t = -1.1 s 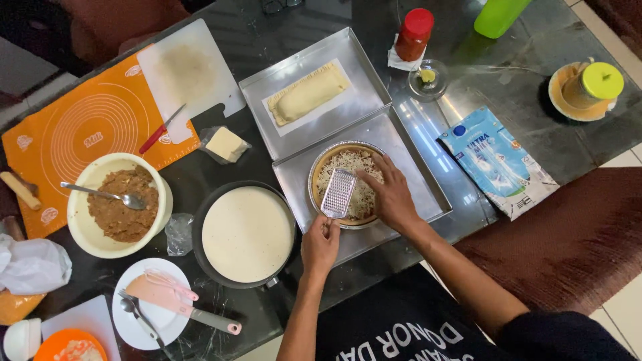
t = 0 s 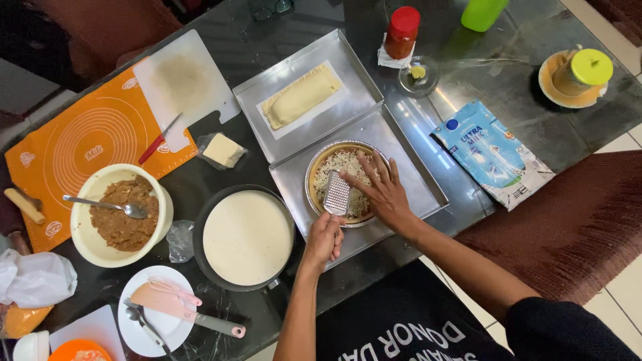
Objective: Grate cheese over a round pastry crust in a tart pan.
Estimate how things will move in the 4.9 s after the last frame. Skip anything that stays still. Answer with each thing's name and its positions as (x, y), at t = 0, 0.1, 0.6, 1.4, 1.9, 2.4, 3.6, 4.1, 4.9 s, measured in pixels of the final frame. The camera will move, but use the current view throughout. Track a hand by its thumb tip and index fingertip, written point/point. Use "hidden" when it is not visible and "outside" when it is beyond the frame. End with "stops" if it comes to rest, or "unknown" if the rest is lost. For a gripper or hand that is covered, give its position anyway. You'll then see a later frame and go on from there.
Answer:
small metal hand grater: (337, 194) (338, 194) (325, 189) (319, 186) (319, 187) (318, 188) (318, 187) (322, 187) (330, 191)
left hand: (336, 218)/(344, 224) (335, 216)/(343, 222) (322, 214)/(330, 218) (319, 211)/(326, 216) (318, 213)/(325, 218) (317, 213)/(325, 219) (316, 212)/(324, 218) (318, 211)/(326, 220) (323, 215)/(331, 226)
right hand: (376, 188)/(343, 173) (378, 182)/(350, 166) (374, 176)/(373, 170) (377, 210)/(358, 207) (365, 207)/(352, 196) (383, 200)/(367, 186) (365, 193)/(351, 186) (380, 179)/(368, 167) (363, 206)/(339, 189)

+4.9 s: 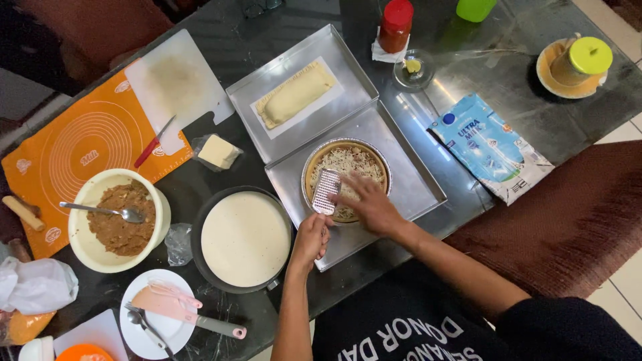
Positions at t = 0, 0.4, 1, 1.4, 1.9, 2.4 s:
small metal hand grater: (326, 192) (325, 186) (323, 192) (354, 178) (291, 151) (207, 119)
left hand: (321, 215)/(331, 226) (324, 216)/(326, 222) (324, 218)/(324, 214) (344, 207)/(348, 212) (283, 187)/(288, 188) (210, 143)/(196, 144)
right hand: (360, 203)/(334, 188) (354, 195)/(360, 192) (359, 199)/(336, 174) (391, 198)/(370, 168) (373, 187)/(345, 153) (368, 195)/(361, 174)

